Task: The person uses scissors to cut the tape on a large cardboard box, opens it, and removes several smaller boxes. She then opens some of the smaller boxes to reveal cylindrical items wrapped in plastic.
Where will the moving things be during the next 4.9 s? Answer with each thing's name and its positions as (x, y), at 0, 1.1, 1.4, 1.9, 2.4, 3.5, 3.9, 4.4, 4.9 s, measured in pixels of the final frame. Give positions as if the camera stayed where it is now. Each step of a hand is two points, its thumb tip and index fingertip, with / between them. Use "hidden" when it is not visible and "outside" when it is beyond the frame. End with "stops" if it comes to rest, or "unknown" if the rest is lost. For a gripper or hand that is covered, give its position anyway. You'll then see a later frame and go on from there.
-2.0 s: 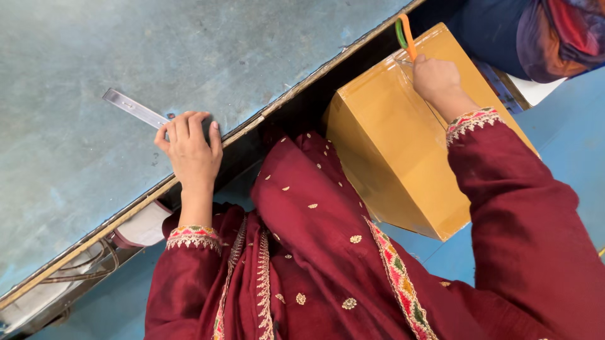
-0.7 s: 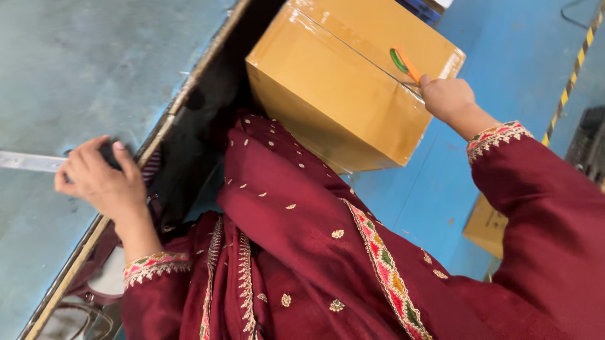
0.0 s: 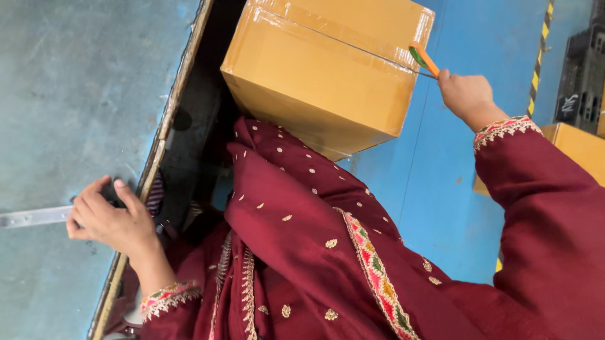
orange and green scissors: (438, 76) (430, 80) (426, 82) (429, 89) (428, 92) (486, 138) (441, 80) (386, 30) (384, 30)
left hand: (122, 192)/(113, 188) (101, 219)/(94, 217) (95, 225)/(88, 222) (89, 227)/(84, 225) (92, 233)/(85, 228) (97, 224)/(89, 220) (290, 117)/(279, 99) (350, 113)/(341, 86) (379, 86)/(364, 67)
right hand: (438, 84)/(448, 82) (427, 89)/(437, 86) (426, 91)/(434, 86) (426, 96)/(437, 93) (425, 97)/(429, 103) (486, 144)/(492, 150) (438, 73)/(431, 86) (388, 9)/(377, 28) (385, 10)/(375, 29)

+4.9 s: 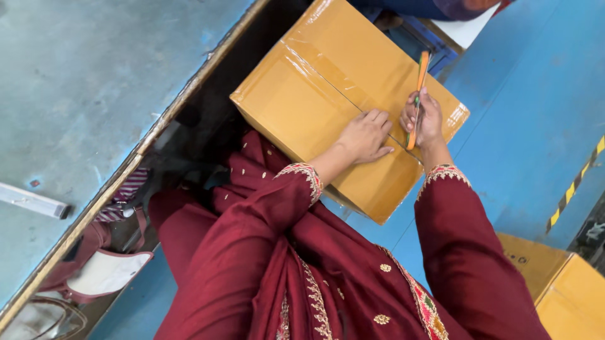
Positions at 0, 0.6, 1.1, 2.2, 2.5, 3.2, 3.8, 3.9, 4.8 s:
orange and green scissors: (417, 100) (448, 76) (482, 82) (408, 205) (472, 205) (307, 2) (322, 3) outside (377, 161)
large yellow-brown cardboard box: (348, 106) (348, 106) (341, 107) (342, 109) (341, 110) (342, 118) (300, 130) (289, 139) (337, 133)
left hand: (393, 151)/(386, 126) (404, 142)/(395, 122) (401, 141)/(392, 116) (396, 137)/(382, 113) (408, 140)/(394, 117) (422, 148)/(416, 127) (398, 214)/(385, 187) (390, 221)/(376, 193) (308, 234)/(309, 213)
right hand: (425, 82)/(409, 96) (456, 56)/(440, 71) (484, 73)/(470, 90) (406, 204)/(406, 210) (461, 199)/(458, 207) (303, 10)/(310, 2) (314, 11)/(324, 5) (321, 3)/outside (379, 153)/(370, 162)

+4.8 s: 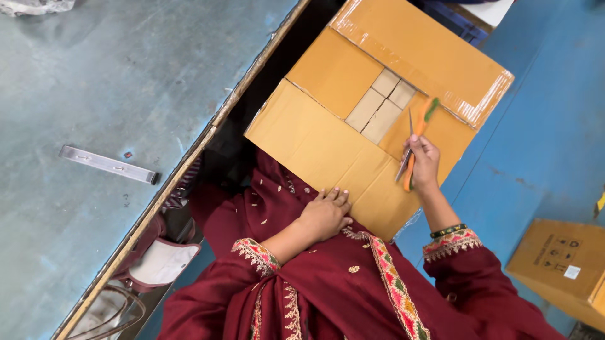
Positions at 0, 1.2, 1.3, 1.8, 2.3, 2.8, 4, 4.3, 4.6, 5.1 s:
orange and green scissors: (414, 144) (426, 151) (420, 152) (408, 151) (509, 87) (494, 61) (493, 94) (499, 81) (472, 79) (354, 101)
large yellow-brown cardboard box: (380, 111) (389, 112) (388, 109) (388, 99) (382, 97) (379, 101) (381, 116) (385, 119) (388, 117) (388, 110)
left hand: (350, 221)/(348, 201) (362, 205)/(358, 177) (363, 203)/(358, 173) (356, 169)/(357, 154) (337, 147)/(346, 130) (345, 151)/(349, 133) (292, 92)/(280, 95) (293, 109)/(280, 112) (296, 107)/(281, 104) (289, 174)/(276, 160)
right hand: (416, 136)/(406, 146) (430, 139)/(417, 150) (424, 143)/(412, 152) (408, 146)/(399, 152) (498, 74)/(499, 88) (486, 59)/(496, 61) (484, 95)/(492, 94) (493, 85)/(500, 82) (456, 77)/(455, 76) (348, 118)/(358, 92)

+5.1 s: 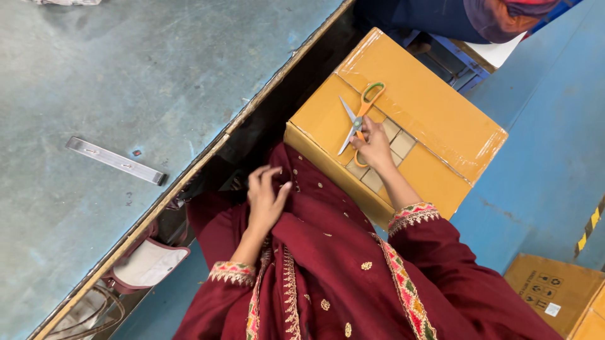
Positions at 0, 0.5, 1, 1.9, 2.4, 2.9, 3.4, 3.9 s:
orange and green scissors: (358, 122) (365, 106) (360, 102) (361, 86) (364, 90) (363, 86) (360, 89) (356, 83)
left hand: (288, 186)/(277, 171) (244, 188)/(252, 183) (254, 189)/(260, 185) (265, 189)/(269, 186) (263, 191)/(266, 187) (268, 194)/(270, 190) (264, 192)/(267, 188) (265, 197)/(266, 192)
right hand: (351, 138)/(363, 114) (359, 126)/(371, 111) (354, 123)/(355, 121) (359, 89)/(356, 95) (361, 93)/(358, 101) (365, 90)/(360, 98) (362, 89)/(357, 98) (352, 80)/(348, 90)

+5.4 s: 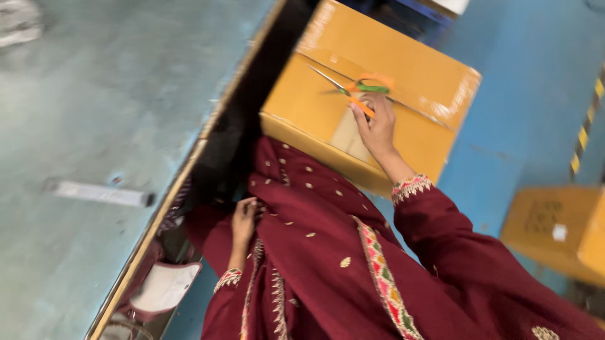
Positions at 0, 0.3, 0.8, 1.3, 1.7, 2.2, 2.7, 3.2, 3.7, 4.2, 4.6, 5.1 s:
orange and green scissors: (354, 92) (410, 137) (428, 167) (430, 154) (433, 150) (432, 154) (443, 145) (437, 142) (445, 136) (585, 75) (479, 91) (302, 162)
left hand: (255, 197)/(257, 193) (253, 196)/(255, 193) (252, 191)/(254, 191) (253, 195)/(254, 195) (254, 196)/(255, 195) (254, 195)/(255, 194) (256, 196)/(258, 196) (259, 190)/(260, 191) (255, 197)/(257, 196) (258, 187)/(259, 187) (261, 188)/(262, 186) (310, 180)/(313, 174)
right hand: (355, 104)/(362, 99) (410, 154)/(418, 147) (413, 193)/(412, 186) (413, 178)/(412, 171) (426, 165)/(447, 155) (426, 165)/(421, 176) (440, 154)/(435, 165) (434, 152)/(428, 165) (441, 145)/(437, 156) (582, 97)/(583, 109) (482, 111)/(481, 117) (313, 166)/(313, 168)

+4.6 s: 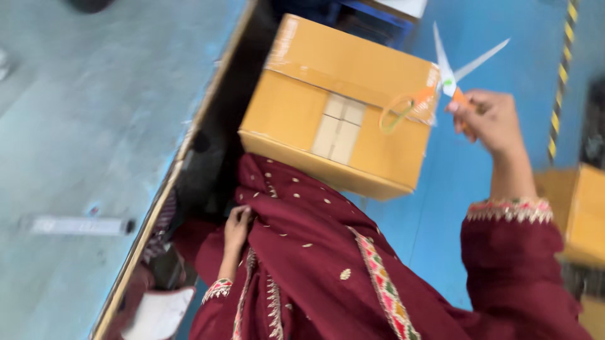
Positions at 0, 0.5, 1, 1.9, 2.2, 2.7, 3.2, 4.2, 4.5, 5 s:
orange and green scissors: (447, 88) (286, 174) (264, 204) hidden hidden hidden hidden hidden hidden hidden
large yellow-brown cardboard box: (339, 111) (339, 111) (339, 111) (339, 111) (339, 111) (346, 112) (350, 115) (353, 92) (353, 97) (348, 108)
left hand: (250, 203)/(251, 202) (296, 190)/(299, 184) (274, 207)/(280, 202) (205, 198)/(200, 198) (232, 216)/(226, 212) (231, 214)/(226, 209) (230, 221)/(226, 216) (341, 191)/(344, 172) (342, 187)/(342, 176) (335, 212)/(334, 203)
right hand: (452, 107)/(452, 112) (298, 176)/(298, 178) (270, 206)/(269, 196) (283, 210)/(284, 207) (270, 212)/(270, 210) (349, 107)/(361, 65) (367, 101)/(351, 69) outside outside outside

